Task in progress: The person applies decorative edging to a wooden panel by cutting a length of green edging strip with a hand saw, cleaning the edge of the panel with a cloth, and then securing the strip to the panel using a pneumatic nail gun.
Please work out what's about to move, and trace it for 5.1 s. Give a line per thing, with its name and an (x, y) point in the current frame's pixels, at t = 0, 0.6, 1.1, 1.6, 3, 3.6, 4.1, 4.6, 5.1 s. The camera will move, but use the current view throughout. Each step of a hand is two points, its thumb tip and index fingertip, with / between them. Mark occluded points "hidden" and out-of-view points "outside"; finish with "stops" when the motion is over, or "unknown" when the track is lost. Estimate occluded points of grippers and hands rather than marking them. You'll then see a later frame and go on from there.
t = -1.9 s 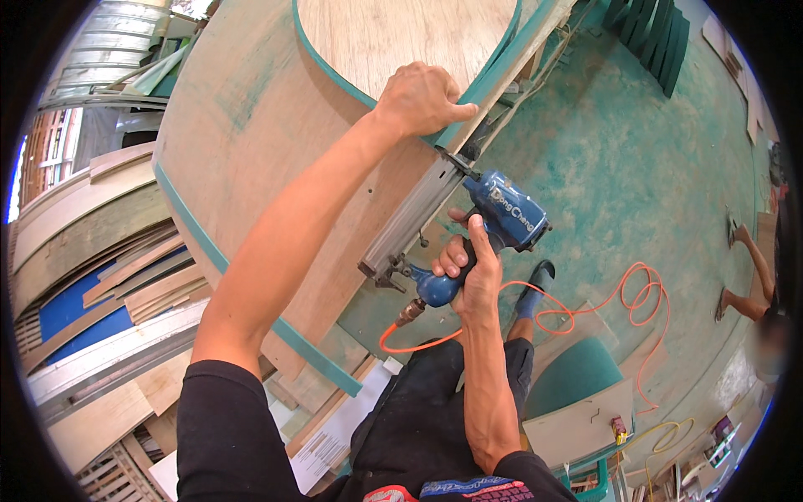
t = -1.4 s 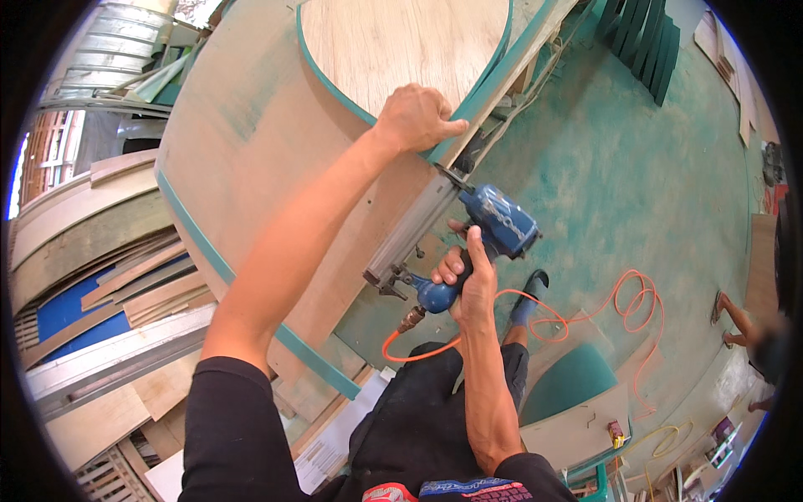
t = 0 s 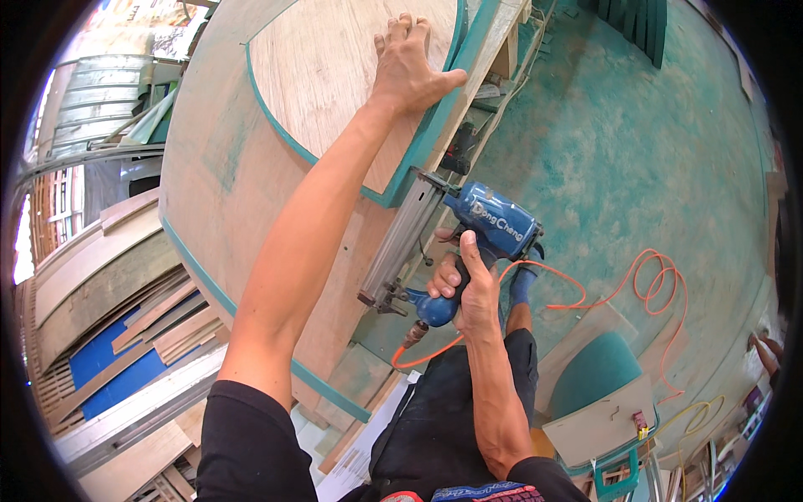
blue pneumatic nail gun: (462, 238) (473, 201) (478, 196) (483, 183) (466, 207) (498, 149) (500, 147) (499, 148) (504, 137)
curved triangular wooden panel: (345, 82) (340, 67) (343, 75) (340, 70) (351, 64) (352, 63) (354, 63) (352, 64) (349, 68)
long green edging strip: (477, 35) (479, 11) (473, 12) (471, 15) (478, 12) outside (470, 4) (468, 6) outside
left hand: (457, 74)/(421, 18) (455, 56)/(404, 5) (457, 51)/(407, 3) (450, 51)/(405, 5) (463, 42)/(413, 2) (460, 26)/(431, 20) (454, 30)/(429, 28) (450, 30)/(425, 31) (462, 29)/(426, 28)
right hand: (469, 233)/(442, 240) (485, 189)/(456, 202) (488, 183)/(461, 199) (493, 168)/(467, 188) (482, 196)/(449, 209) (513, 134)/(480, 152) (506, 137)/(480, 154) (505, 137)/(482, 157) (512, 123)/(487, 143)

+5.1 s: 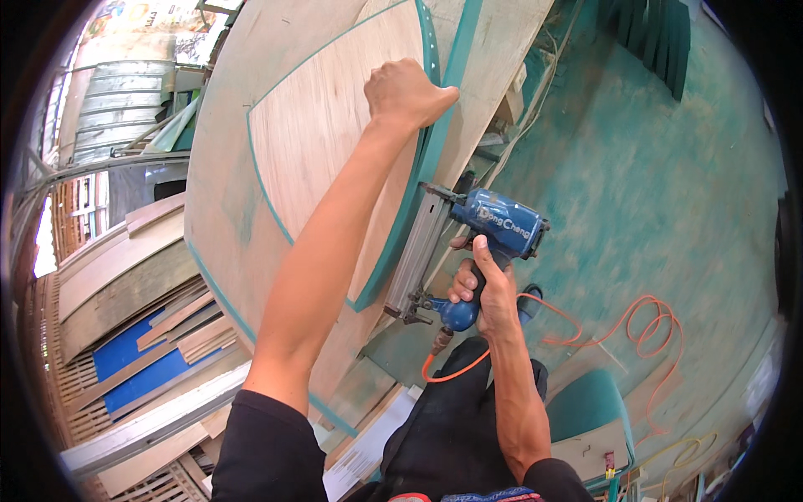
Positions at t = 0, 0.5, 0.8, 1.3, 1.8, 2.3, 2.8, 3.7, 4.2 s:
curved triangular wooden panel: (329, 151) (332, 160) (336, 158) (343, 160) (340, 163) (337, 195) (343, 193) (349, 193) (348, 201)
long green edging strip: (462, 50) (436, 77) (439, 90) (436, 99) (433, 103) (434, 108) (425, 121) (421, 130) (421, 134)
left hand: (450, 94)/(411, 91) (428, 66)/(412, 66) (429, 77)/(416, 81) (433, 76)/(414, 81) (432, 87)/(411, 93) (426, 98)/(389, 82) (426, 100)/(400, 81) (423, 106)/(402, 85) (424, 117)/(402, 96)

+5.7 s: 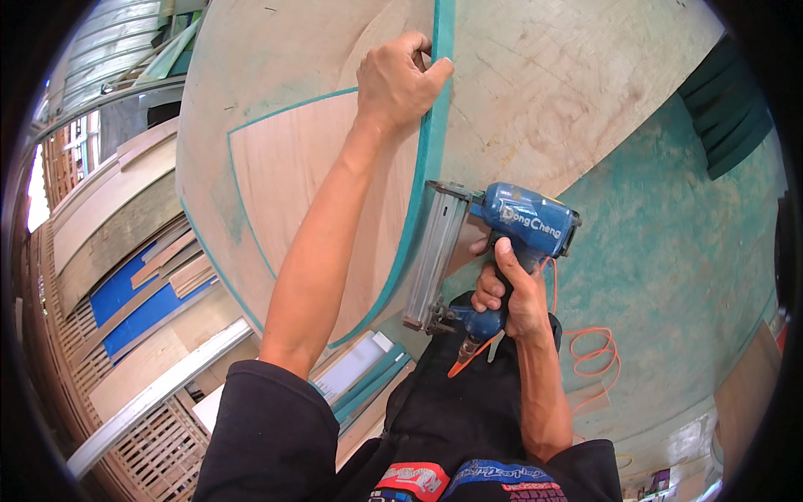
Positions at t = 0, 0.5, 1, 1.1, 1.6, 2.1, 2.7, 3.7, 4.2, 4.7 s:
blue pneumatic nail gun: (496, 245) (497, 246) (503, 226) (505, 227) (507, 227) (507, 233) hidden (507, 222) stops
curved triangular wooden panel: (324, 201) (325, 206) (338, 222) (338, 226) (333, 226) (332, 231) (332, 237) (332, 243) stops
long green edging strip: (438, 107) (438, 114) (450, 118) (449, 124) (452, 131) (450, 138) (450, 144) (446, 156) stops
left hand: (444, 64)/(433, 65) (443, 78)/(431, 81) (451, 92)/(439, 85) (452, 93)/(444, 84) (458, 98)/(442, 79) (457, 104)/(436, 78) (456, 111)/(433, 82) (450, 126)/(423, 89) stops
right hand: (503, 237)/(478, 253) (508, 232)/(481, 251) (524, 213)/(491, 232) (526, 215)/(493, 233) (518, 219)/(489, 235) (514, 225)/(487, 241) unknown

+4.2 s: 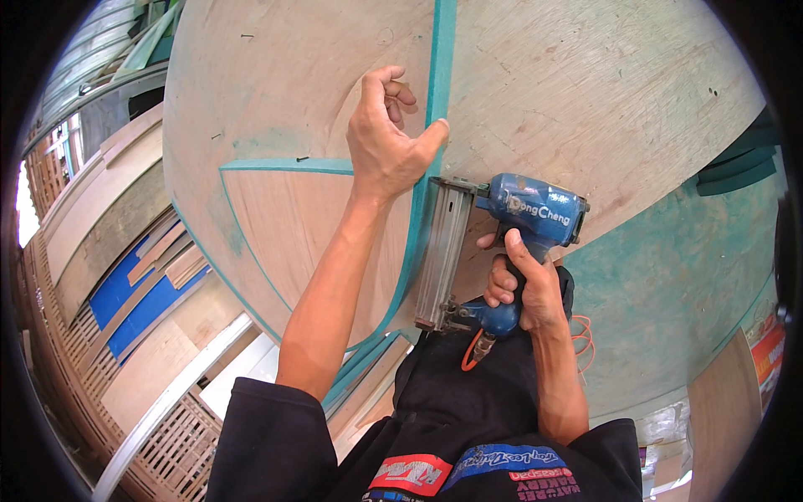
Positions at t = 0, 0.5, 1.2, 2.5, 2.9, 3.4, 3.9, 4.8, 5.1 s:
blue pneumatic nail gun: (504, 238) (504, 237) (598, 185) (644, 144) (652, 109) hidden hidden hidden hidden
curved triangular wooden panel: (316, 242) (314, 242) (337, 229) (337, 229) (337, 229) (340, 233) (340, 229) (359, 199) (354, 212)
long green edging strip: (433, 161) (433, 158) (443, 147) (443, 147) (443, 147) (444, 152) (446, 144) (463, 125) (466, 110)
left hand: (441, 122)/(406, 75) (441, 121)/(406, 75) (404, 79)/(403, 78) (338, 229)/(326, 231) (400, 224)/(359, 223) (445, 216)/(398, 208) (441, 265)/(402, 248) (349, 294)/(347, 296) (336, 303)/(341, 310)
right hand: (514, 227)/(486, 245) (513, 226)/(484, 242) (620, 160)/(608, 174) (658, 122)/(650, 143) (663, 77)/(658, 98) unknown

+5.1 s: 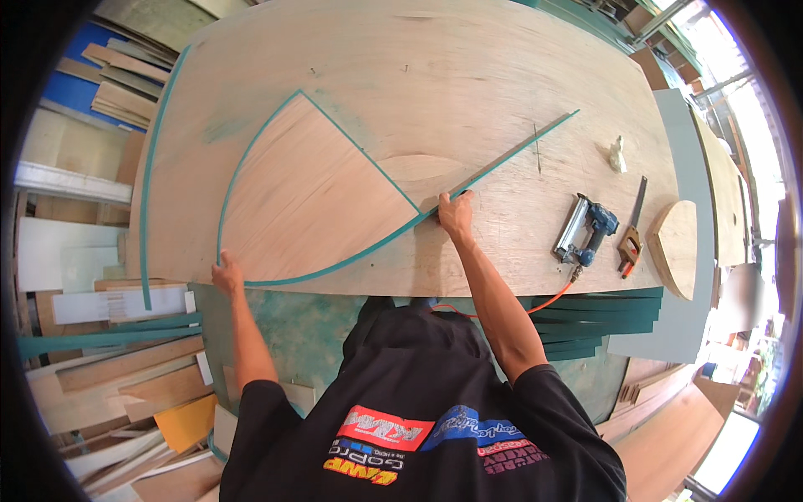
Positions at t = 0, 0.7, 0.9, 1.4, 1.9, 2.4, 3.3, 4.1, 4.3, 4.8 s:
blue pneumatic nail gun: (587, 228) (587, 228) (587, 228) (587, 228) (587, 228) (587, 228) (587, 228) (590, 238) (579, 243) (454, 303)
curved triangular wooden panel: (305, 203) (288, 241) (284, 240) (294, 232) (295, 237) (290, 238) (301, 241) (291, 230) (284, 225) (287, 224)
long green edging strip: (433, 211) (407, 289) (400, 289) (408, 279) (405, 280) (409, 284) (416, 277) (416, 254) stops
left hand: (226, 250)/(217, 261) (196, 271)/(197, 280) (193, 263)/(190, 272) (266, 176)/(245, 172) (285, 139)/(262, 135) (291, 128)/(257, 123) (311, 138)/(282, 125) (330, 154)/(300, 139) stops
right hand: (446, 191)/(464, 195) (413, 272)/(429, 276) (408, 273)/(421, 276) (411, 266)/(415, 288) (407, 274)/(411, 290) (412, 275)/(403, 288) (423, 266)/(416, 286) (584, 248)/(595, 253) (572, 256)/(573, 265) (456, 307)/(444, 303)

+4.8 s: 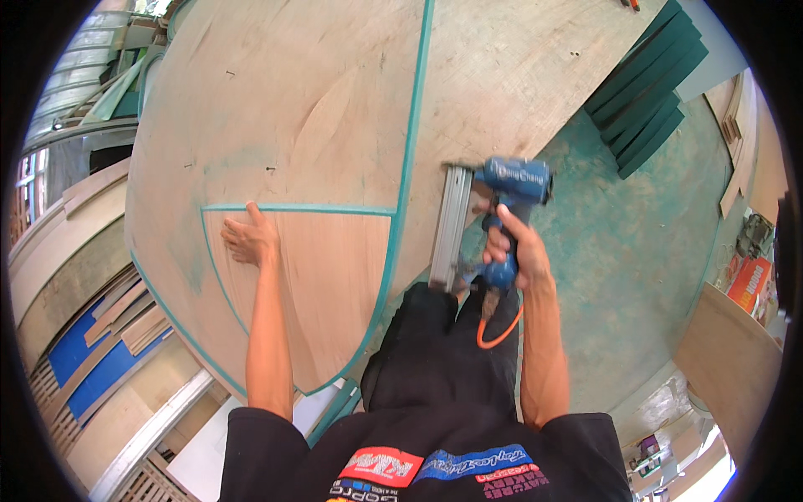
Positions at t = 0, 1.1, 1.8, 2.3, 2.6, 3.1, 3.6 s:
blue pneumatic nail gun: (494, 211) (464, 245) (465, 246) (466, 248) (492, 235) (545, 48) (543, 13)
right hand: (503, 209)/(488, 214) (471, 242)/(452, 252) (472, 243)/(453, 255) (470, 247)/(451, 257) (509, 229)/(484, 238) (563, 34)/(558, 48) (550, 2)/(558, 11)

